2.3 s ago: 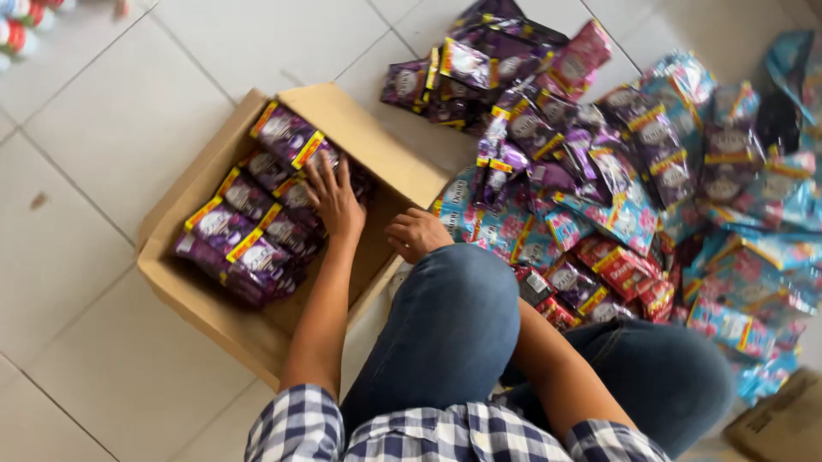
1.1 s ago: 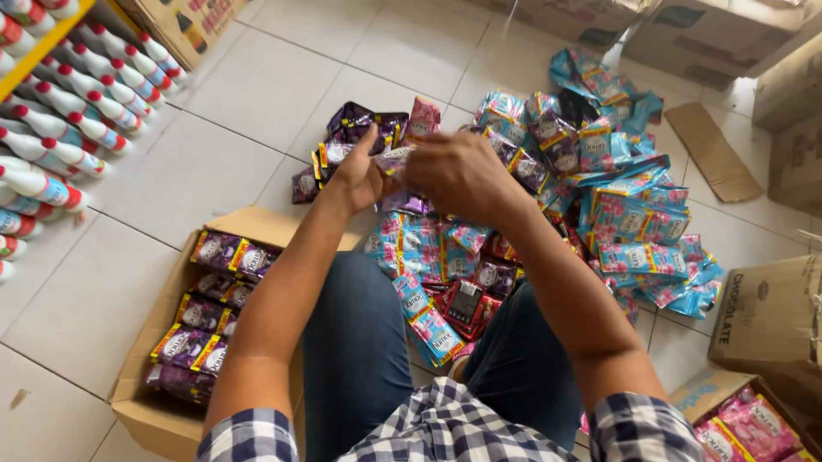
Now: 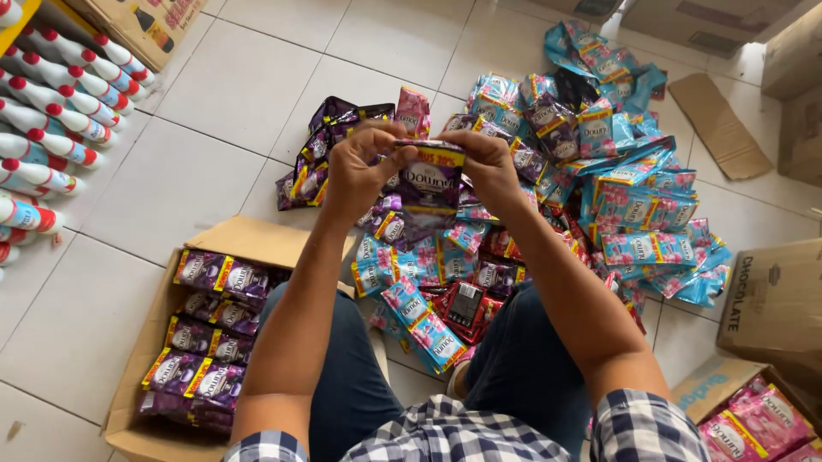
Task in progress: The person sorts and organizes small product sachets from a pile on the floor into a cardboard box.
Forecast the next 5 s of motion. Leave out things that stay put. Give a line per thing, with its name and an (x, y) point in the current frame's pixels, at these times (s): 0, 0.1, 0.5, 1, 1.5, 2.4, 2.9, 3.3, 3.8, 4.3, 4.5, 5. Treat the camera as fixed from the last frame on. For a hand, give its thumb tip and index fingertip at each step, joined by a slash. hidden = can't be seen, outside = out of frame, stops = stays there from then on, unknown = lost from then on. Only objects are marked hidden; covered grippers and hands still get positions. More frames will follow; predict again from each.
purple Downy sachet strip: (429, 177) (423, 178) (451, 164) (494, 191) (419, 202) (438, 185) (447, 192) (426, 199) (400, 183) (407, 177) (393, 168) (412, 167)
left hand: (415, 155)/(402, 153) (407, 145)/(398, 149) (436, 215)/(425, 156) (380, 198)/(385, 191) (378, 179)/(395, 157) (414, 247)/(410, 181) (369, 173)/(383, 156) (408, 175)/(413, 160) (367, 148)/(366, 153) (373, 155)/(382, 134) (347, 128)/(350, 114) (357, 127)/(361, 142)
right hand: (451, 155)/(439, 140) (458, 161)/(438, 143) (501, 115)/(481, 116) (632, 146)/(593, 147) (456, 180)/(447, 178) (488, 130)/(478, 127) (524, 163)/(509, 166) (440, 177)/(435, 172) (442, 185)/(438, 183) (449, 157)/(442, 156) (446, 170)/(440, 168) (477, 148)/(467, 149)

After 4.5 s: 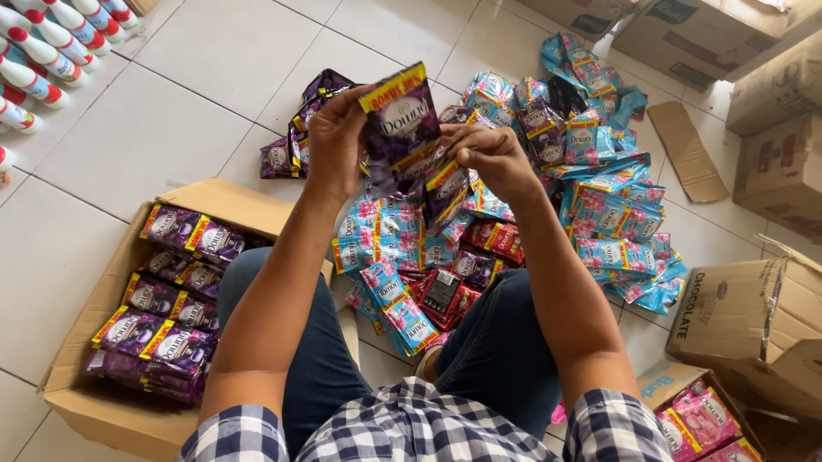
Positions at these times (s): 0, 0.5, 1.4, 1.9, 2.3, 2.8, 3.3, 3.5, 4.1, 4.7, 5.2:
purple Downy sachet strip: (414, 144) (428, 147) (420, 163) (433, 171) (392, 158) outside (66, 336) (128, 300) (174, 255) stops
purple Downy sachet strip: (302, 139) (302, 139) (302, 139) (302, 139) (302, 139) (302, 139) (302, 139) (302, 139) (302, 139) (327, 160) (385, 125)
left hand: (367, 102)/(372, 88) (372, 105)/(374, 121) (377, 125)/(374, 125) (415, 144)/(420, 136) (419, 172)/(393, 117) (33, 254)/(43, 232) (148, 300)/(139, 296) (171, 287)/(134, 299) (217, 228)/(206, 226) (322, 158)/(312, 166) (382, 67)/(368, 72)
right hand: (459, 156)/(454, 153) (494, 136)/(484, 137) (463, 150)/(458, 149) (454, 130)/(445, 134) (419, 96)/(412, 101) (101, 279)/(76, 213) (192, 307)/(180, 275) (183, 282)/(181, 257) (233, 204)/(231, 182) (388, 209)/(388, 216) (413, 151)/(411, 130)

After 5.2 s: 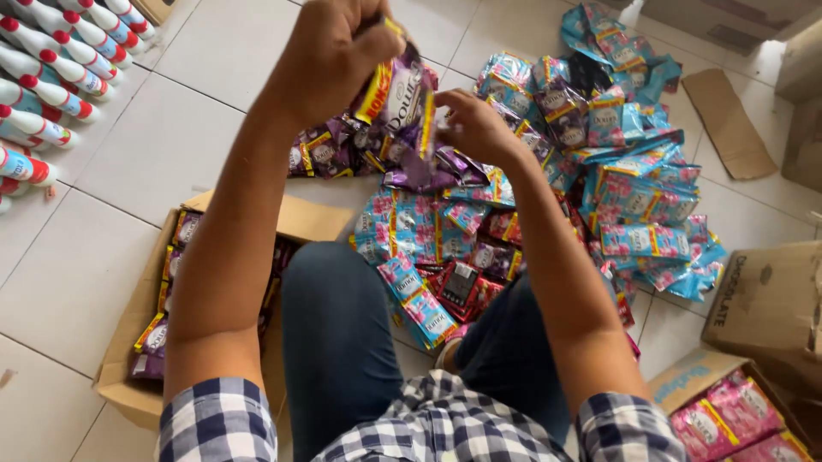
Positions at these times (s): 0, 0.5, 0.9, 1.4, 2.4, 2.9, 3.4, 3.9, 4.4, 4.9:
purple Downy sachet strip: (401, 103) (387, 111) (456, 129) (434, 157) (471, 141) (480, 170) (517, 166) (444, 157) (458, 153) (443, 156)
left hand: (392, 36)/(377, 43) (323, 2)/(336, 13) (406, 100)/(411, 118) (442, 117)/(431, 119) (445, 217)/(450, 163) (399, 149)/(404, 141) (386, 125)/(381, 122) (389, 121)/(395, 111) (437, 137)/(444, 131) (419, 117)/(432, 129)
right hand: (435, 128)/(431, 104) (431, 219)/(428, 212) (486, 109)/(482, 108) (462, 117)/(461, 119) (522, 99)/(517, 87) (584, 138)/(571, 131) (660, 166)/(650, 140) (502, 149)/(501, 131) (488, 122)/(493, 115) (469, 131)/(486, 125)

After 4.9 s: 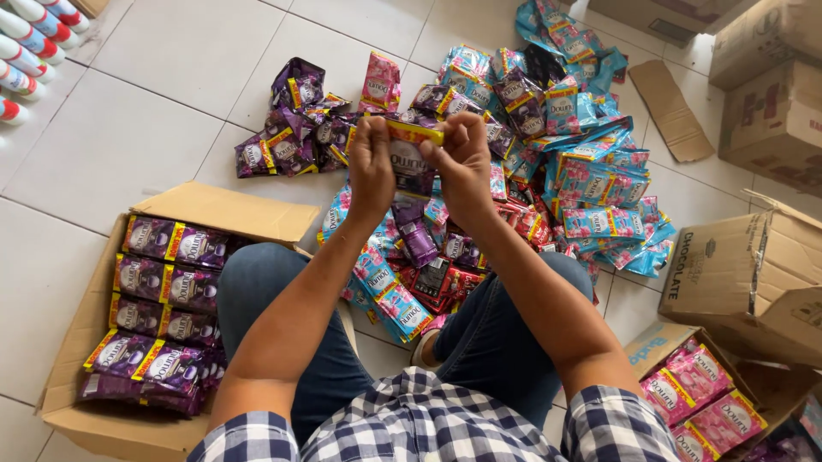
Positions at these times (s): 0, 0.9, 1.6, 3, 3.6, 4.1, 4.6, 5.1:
purple Downy sachet strip: (411, 160) (505, 183) (407, 164) (139, 336) (131, 327) stops
purple Downy sachet strip: (295, 100) (295, 100) (295, 100) (295, 100) (295, 100) (271, 137) (315, 104) (385, 104)
left hand: (384, 122)/(397, 133) (387, 211)/(390, 202) (403, 147)/(403, 136) (115, 342)/(123, 335) (162, 265)/(154, 270) (288, 160)/(258, 169) (318, 108)/(314, 112) (364, 34)/(365, 27)
right hand: (435, 135)/(451, 127) (578, 132)/(577, 111) (429, 162)/(417, 134) (147, 292)/(137, 262) (241, 154)/(246, 162) (374, 186)/(375, 183) (371, 166)/(370, 167) (417, 83)/(390, 84)

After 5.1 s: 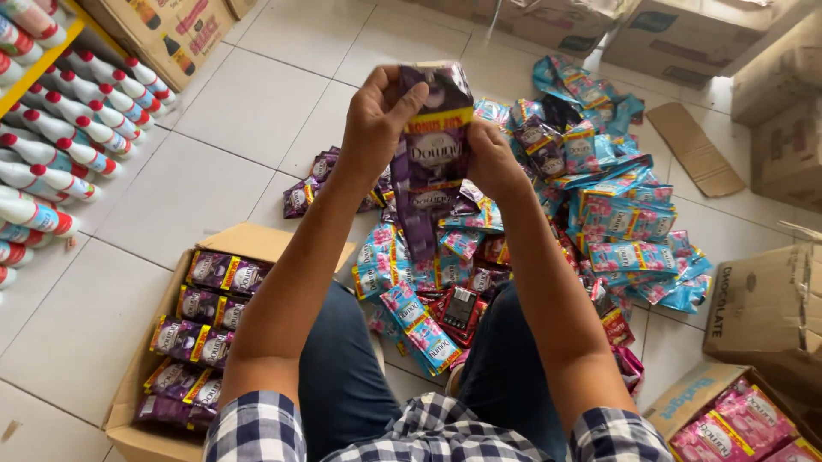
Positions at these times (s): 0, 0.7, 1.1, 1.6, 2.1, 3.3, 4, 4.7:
purple Downy sachet strip: (430, 148) (442, 184) (432, 186) (458, 176) (457, 206) (490, 180) (467, 220) (418, 179)
left hand: (418, 85)/(419, 80) (412, 161)/(429, 160) (419, 157)/(421, 155) (432, 243)/(426, 202) (411, 184)/(406, 200) (426, 221)/(423, 205) (417, 182)/(422, 168) (405, 163)/(408, 154)
right hand: (460, 126)/(437, 129) (455, 153)/(450, 140) (453, 159)/(458, 154) (496, 129)/(497, 120) (541, 157)/(531, 150) (578, 132)/(575, 125) (505, 190)/(503, 178) (427, 161)/(432, 150)

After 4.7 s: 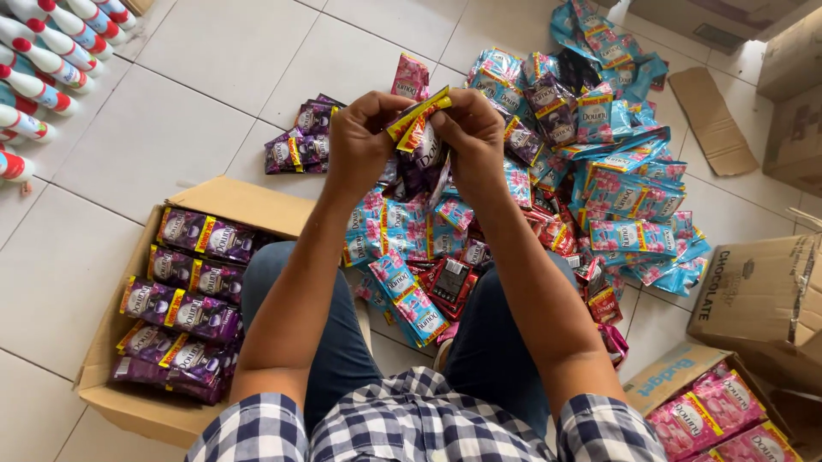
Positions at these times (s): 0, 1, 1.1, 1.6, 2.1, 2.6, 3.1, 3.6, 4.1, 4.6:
purple Downy sachet strip: (421, 135) (453, 109) (474, 97) (546, 103) (422, 130) (427, 130) (374, 118) (205, 260) (187, 342) (154, 348)
left hand: (410, 117)/(414, 106) (422, 161)/(423, 95) (408, 187)/(407, 121) (396, 147)/(402, 136) (365, 95)/(380, 99) (377, 82)/(402, 88) (343, 103)/(355, 101) (163, 286)/(167, 278) (155, 354)/(142, 355) (235, 230)/(230, 236)
right hand: (436, 116)/(443, 104) (450, 101)/(463, 76) (474, 88)/(489, 60) (570, 85)/(573, 54) (429, 129)/(433, 91) (439, 107)/(437, 89) (392, 124)/(390, 87) (191, 274)/(186, 247) (205, 307)/(197, 281) (320, 154)/(315, 150)

